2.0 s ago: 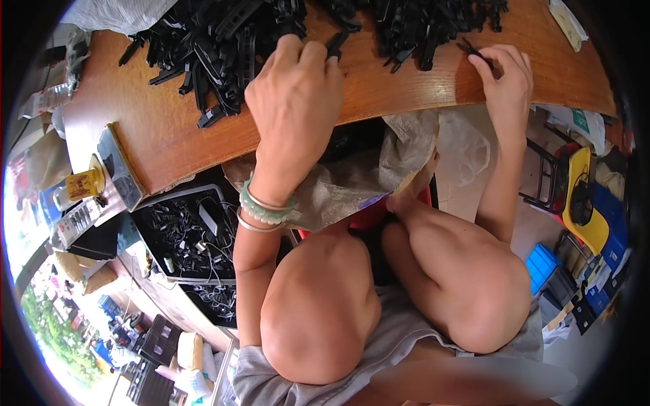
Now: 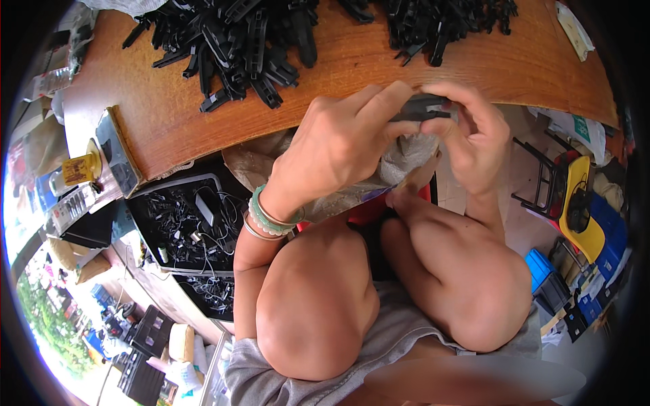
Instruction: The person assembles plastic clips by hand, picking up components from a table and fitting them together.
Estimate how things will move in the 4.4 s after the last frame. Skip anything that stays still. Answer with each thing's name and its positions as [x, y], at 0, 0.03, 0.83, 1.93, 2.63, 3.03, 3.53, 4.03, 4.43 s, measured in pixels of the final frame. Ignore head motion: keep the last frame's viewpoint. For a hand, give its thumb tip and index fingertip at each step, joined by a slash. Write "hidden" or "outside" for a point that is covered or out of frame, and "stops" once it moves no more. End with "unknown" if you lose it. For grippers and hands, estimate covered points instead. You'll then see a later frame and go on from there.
black plastic clip body: [304, 36] [304, 36] hidden [390, 63] [402, 92] hidden hidden hidden hidden
black plastic clip lever: hidden hidden hidden [410, 81] [431, 96] hidden hidden hidden hidden
black plastic clip body: hidden hidden hidden hidden hidden hidden [362, 8] [367, 57] [381, 65]
left hand: [405, 128]/[408, 87] [403, 128]/[407, 87] [332, 33]/[318, 33] [372, 61]/[375, 50] [390, 110]/[395, 81] [357, 65]/[352, 41] [349, 18]/outside [364, 65]/[363, 56] [378, 73]/[379, 65]
right hand: [419, 115]/[426, 91] [418, 115]/[425, 91] [454, 1]/outside [413, 86]/[409, 73] [408, 104]/[417, 65] [383, 122]/[379, 104] [442, 60]/[438, 44] [431, 62]/[442, 52] [442, 73]/[449, 56]

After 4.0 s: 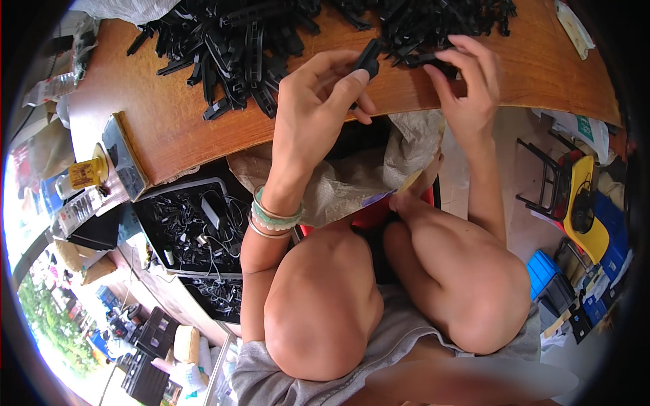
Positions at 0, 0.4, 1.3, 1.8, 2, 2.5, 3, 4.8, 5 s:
black plastic clip body: [366, 63] [379, 71] [405, 90] [407, 100] [407, 110] [405, 116] hidden hidden hidden
black plastic clip lever: [435, 63] [439, 64] [424, 104] [419, 114] [433, 122] [430, 123] hidden hidden hidden
black plastic clip lever: hidden hidden [405, 72] [405, 72] [405, 72] [405, 72] [407, 69] [420, 111] [424, 109]
left hand: [362, 72]/[362, 62] [376, 79]/[377, 71] [388, 85]/[402, 86] [404, 129]/[404, 89] [397, 126]/[405, 95] [399, 132]/[402, 98] outside [401, 116]/[397, 90] [401, 118]/[395, 89]
right hand: [429, 66]/[440, 56] [441, 77]/[447, 59] [438, 101]/[430, 85] [425, 114]/[426, 97] [417, 122]/[426, 89] [417, 128]/[426, 97] [405, 79]/[408, 64] [411, 108]/[415, 75] [414, 108]/[417, 79]

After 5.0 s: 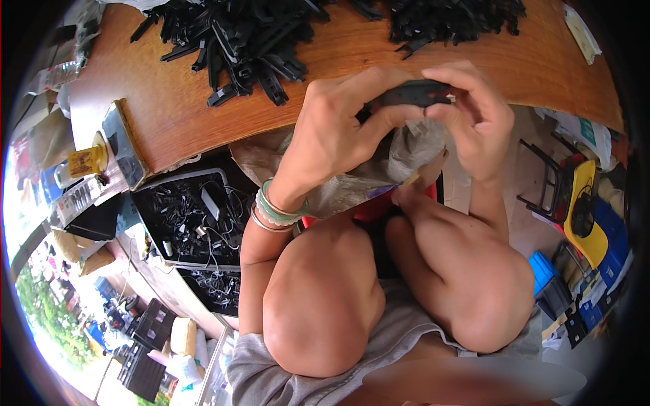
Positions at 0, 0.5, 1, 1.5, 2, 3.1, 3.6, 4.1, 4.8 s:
black plastic clip body: hidden hidden [381, 52] [408, 69] [415, 89] hidden hidden hidden hidden
black plastic clip lever: [414, 45] [415, 48] [435, 81] [432, 84] [439, 95] hidden hidden hidden hidden
black plastic clip body: hidden hidden hidden hidden hidden [318, 3] [403, 62] [424, 84] hidden
black plastic clip lever: hidden hidden hidden hidden hidden [460, 31] [432, 74] [443, 91] hidden
left hand: [411, 109]/[405, 79] [297, 28]/[286, 12] [350, 42]/[357, 41] [412, 94]/[412, 60] [413, 109]/[412, 73] outside [414, 84]/[413, 55] [410, 106]/[422, 66] [326, 2]/outside
right hand: [424, 100]/[428, 71] [419, 54]/[418, 42] [430, 85]/[431, 55] [428, 90]/[430, 71] [430, 92]/[432, 67] [449, 41]/[459, 19] [434, 82]/[431, 63] [429, 89]/[436, 66] [424, 44]/[418, 36]

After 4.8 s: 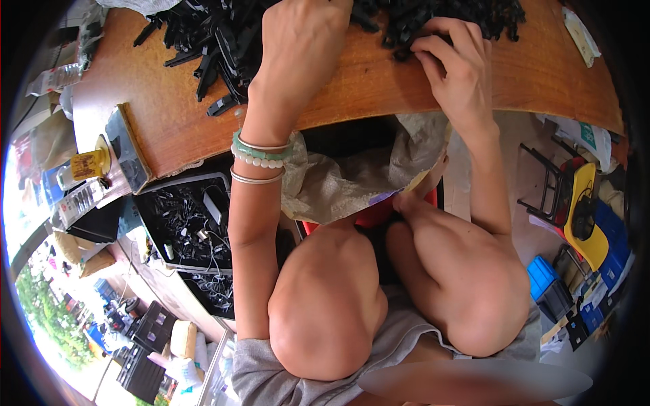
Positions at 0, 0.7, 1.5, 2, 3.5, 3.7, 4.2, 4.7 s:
black plastic clip body: hidden [402, 75] [415, 92] hidden hidden hidden hidden hidden
black plastic clip lever: [408, 49] [430, 88] [435, 99] hidden hidden hidden hidden hidden
black plastic clip lever: hidden hidden hidden hidden [412, 53] [412, 53] [412, 53] [426, 53]
left hand: [329, 11]/[333, 8] [404, 94]/[409, 64] [405, 114]/[406, 84] [354, 11]/outside [404, 116]/[406, 81] [405, 115]/[409, 82] [347, 54]/[338, 43] [345, 42]/[341, 35]
right hand: [424, 52]/[419, 45] [423, 92]/[422, 77] [425, 97]/[424, 74] [434, 30]/[425, 15] [422, 102]/[425, 78] [425, 99]/[428, 76] [419, 81]/[421, 67] [431, 61]/[433, 34]

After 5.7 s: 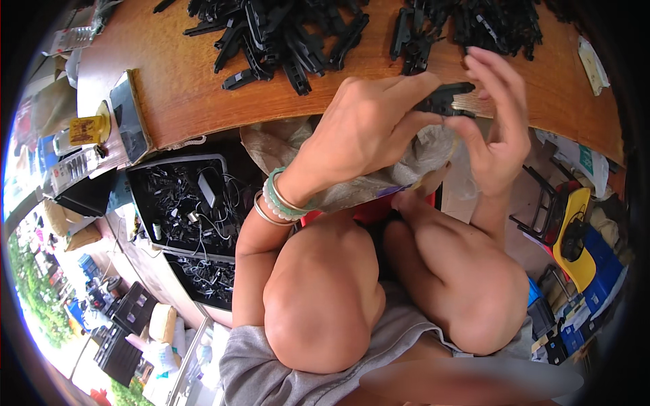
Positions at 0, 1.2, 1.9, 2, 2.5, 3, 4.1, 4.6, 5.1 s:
black plastic clip body: [348, 39] [354, 42] [435, 88] [433, 93] [432, 108] hidden hidden hidden hidden
black plastic clip lever: hidden [442, 44] [453, 107] [450, 110] hidden hidden hidden hidden hidden
black plastic clip body: [400, 32] [400, 32] [400, 32] [400, 32] [400, 32] [389, 17] [427, 78] [436, 99] [400, 110]
black plastic clip lever: hidden hidden [420, 49] [420, 49] [420, 49] [432, 56] [440, 94] [454, 105] hidden
left hand: [429, 116]/[435, 81] [373, 31]/[363, 30] [421, 113]/[429, 73] [420, 117]/[428, 78] [418, 103]/[415, 89] [383, 30]/[373, 24] [428, 103]/[429, 68] [422, 117]/[434, 80] [398, 115]/[401, 86]
right hand: [456, 96]/[466, 73] [443, 54]/[440, 43] [443, 91]/[458, 71] [437, 101]/[448, 74] [436, 111]/[438, 90] [442, 61]/[436, 47] [449, 94]/[448, 81] [446, 106]/[447, 77] [425, 110]/[424, 85]

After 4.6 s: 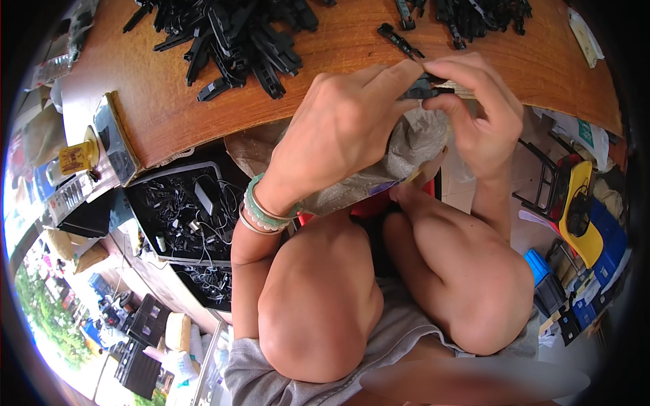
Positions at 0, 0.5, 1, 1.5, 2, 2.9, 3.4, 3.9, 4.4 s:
black plastic clip body: [418, 86] [382, 102] hidden hidden hidden hidden hidden hidden hidden
black plastic clip body: hidden hidden hidden [302, 70] [376, 73] [404, 85] hidden hidden hidden
black plastic clip lever: [400, 42] [400, 42] [403, 40] [413, 51] [388, 92] [427, 90] hidden hidden hidden
black plastic clip body: hidden hidden hidden hidden [301, 38] [301, 38] [311, 37] [357, 45] [375, 63]
black plastic clip lever: [404, 12] [404, 12] [404, 12] [404, 12] [404, 12] [404, 12] [404, 12] [407, 63] [405, 66]
left hand: [406, 108]/[414, 66] [380, 108]/[379, 76] [281, 78]/[284, 65] [320, 78]/[300, 55] [362, 80]/[360, 75] [392, 109]/[395, 73] [310, 49]/[302, 45] [353, 50]/[356, 32] [396, 87]/[393, 50]
right hand: [432, 92]/[429, 61] [410, 99]/[405, 72] [398, 43]/[404, 29] [426, 58]/[414, 40] [391, 97]/[384, 85] [414, 90]/[413, 63] [413, 47]/[405, 35] [422, 62]/[419, 29] [420, 69]/[420, 56]

